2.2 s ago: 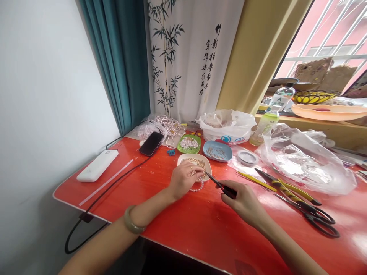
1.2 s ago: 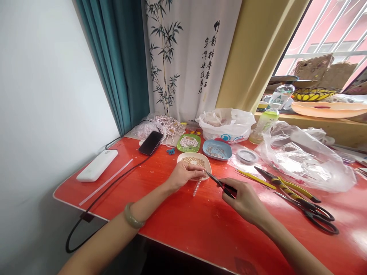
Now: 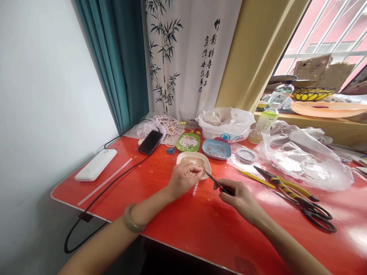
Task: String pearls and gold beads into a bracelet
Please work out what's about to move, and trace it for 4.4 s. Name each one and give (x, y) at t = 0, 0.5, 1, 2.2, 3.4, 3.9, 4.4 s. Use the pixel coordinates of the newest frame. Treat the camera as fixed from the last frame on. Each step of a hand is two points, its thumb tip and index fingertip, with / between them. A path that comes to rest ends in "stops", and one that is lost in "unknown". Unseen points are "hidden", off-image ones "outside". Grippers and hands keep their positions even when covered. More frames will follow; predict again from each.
pearl and gold bead bracelet: (195, 189) (196, 184) (197, 185) (196, 186) (187, 193) (183, 195) (190, 199)
small black-handled pliers: (218, 184) (218, 185) (219, 185) (227, 175) (230, 183) stops
left hand: (202, 171)/(202, 174) (201, 171)/(202, 173) (202, 171)/(203, 173) (205, 172)/(203, 169) (263, 243)/(292, 257) unknown
right hand: (223, 196)/(216, 193) (221, 196)/(215, 194) (222, 194)/(214, 191) (229, 182)/(228, 177) (193, 186)/(189, 184) (189, 191)/(186, 193) (200, 195)/(196, 199)

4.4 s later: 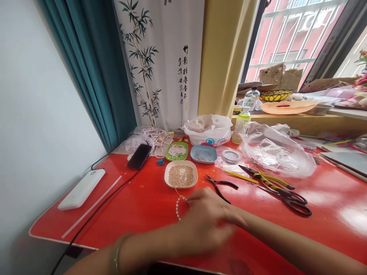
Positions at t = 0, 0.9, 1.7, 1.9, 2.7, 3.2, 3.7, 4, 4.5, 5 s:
single white pearl bead: hidden hidden hidden hidden hidden hidden (190, 170) (193, 174) stops
left hand: (219, 259)/(222, 245) (196, 195)/(194, 195) (196, 199)/(196, 200) (194, 191)/(195, 192) (171, 162)/(172, 165) (176, 160)/(177, 159) (190, 170)/(190, 168) (193, 175)/(191, 173) stops
right hand: (190, 202)/(186, 207) (198, 154)/(197, 152) (196, 153)/(196, 150) (198, 154)/(197, 150) (198, 156)/(198, 153) (200, 155)/(201, 155) (198, 170)/(198, 167) (199, 176)/(200, 174) (200, 176)/(200, 177) (201, 177)/(200, 178)

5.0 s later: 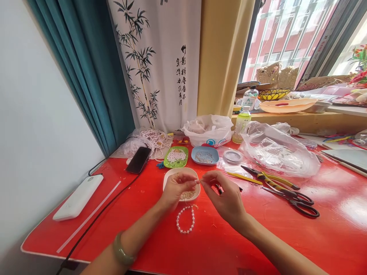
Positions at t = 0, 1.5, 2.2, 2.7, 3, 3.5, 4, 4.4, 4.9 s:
pearl and gold bead bracelet: (185, 219) (185, 219) (185, 219) (185, 219) (185, 219) (186, 222) (188, 219) (189, 212) (187, 206)
left hand: (198, 182)/(195, 180) (196, 183)/(195, 184) (197, 184)/(196, 184) (198, 188)/(201, 189) (199, 191)/(202, 192) (197, 202)/(197, 210) (197, 196)/(198, 198) (196, 190)/(194, 187) (192, 184)/(192, 183)
right hand: (205, 182)/(204, 183) (200, 189)/(197, 191) (199, 185)/(197, 187) (201, 190)/(195, 188) (202, 191)/(199, 191) (210, 176)/(209, 180) (207, 177)/(207, 179) (202, 185)/(203, 187) (198, 191)/(199, 191)

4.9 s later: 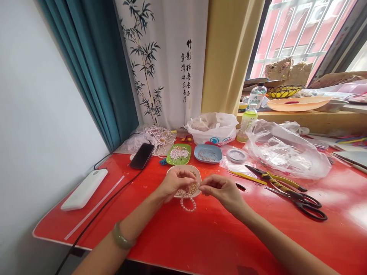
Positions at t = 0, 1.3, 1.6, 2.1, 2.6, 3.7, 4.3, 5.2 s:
pearl and gold bead bracelet: (188, 202) (190, 200) (189, 201) (189, 201) (190, 201) (178, 206) (194, 190) (178, 200)
small black-handled pliers: (240, 186) (240, 186) (240, 186) (240, 186) (240, 186) (240, 186) (240, 186) (232, 167)
left hand: (194, 181)/(194, 180) (197, 184)/(198, 181) (196, 182)/(197, 180) (199, 181)/(195, 179) (198, 181)/(196, 180) (200, 186)/(202, 185) (200, 184)/(204, 186) (192, 171)/(194, 173)
right hand: (200, 188)/(201, 189) (200, 187)/(200, 188) (200, 187)/(201, 189) (198, 188)/(199, 189) (200, 186)/(200, 189) (201, 183)/(198, 180) (201, 181)/(196, 179) (235, 167)/(226, 169)

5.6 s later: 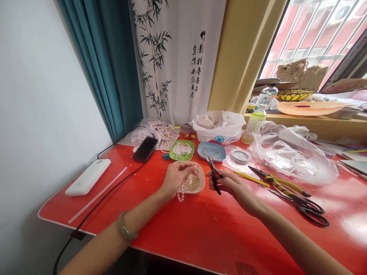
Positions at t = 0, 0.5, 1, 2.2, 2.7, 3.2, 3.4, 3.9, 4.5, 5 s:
small black-handled pliers: (214, 173) (213, 180) (213, 179) (214, 187) (217, 187) (216, 185) (216, 185) (215, 182) (220, 185) (219, 185)
left hand: (197, 167)/(197, 167) (197, 168)/(198, 168) (197, 168)/(198, 169) (197, 166)/(197, 167) (199, 168)/(198, 167) (198, 168)/(199, 171) (198, 168)/(197, 173) (199, 169)/(197, 174) (198, 168)/(197, 168) (201, 174)/(203, 172)
right hand: (219, 179)/(209, 175) (215, 186)/(207, 185) (213, 184)/(207, 185) (215, 182)/(205, 189) (217, 181)/(208, 188) (216, 182)/(210, 190) (216, 181)/(210, 190) (214, 185)/(214, 195) (216, 187)/(212, 182) (217, 189)/(212, 183)

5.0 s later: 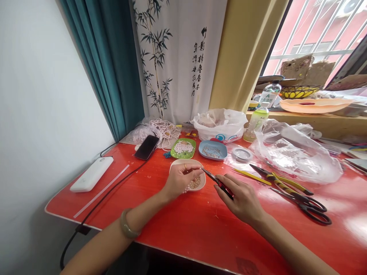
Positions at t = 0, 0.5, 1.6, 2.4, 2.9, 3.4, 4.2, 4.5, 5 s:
pearl and gold bead bracelet: (186, 188) (189, 183) (188, 184) (186, 187) (187, 186) (191, 186) (192, 190) (193, 187) (191, 186)
right hand: (218, 187)/(213, 181) (219, 186)/(215, 177) (219, 187)/(215, 185) (220, 187)/(215, 185) (218, 188)/(216, 190) (217, 187)/(214, 190) (216, 189)/(213, 187) (217, 188)/(213, 188) (217, 187)/(214, 182)

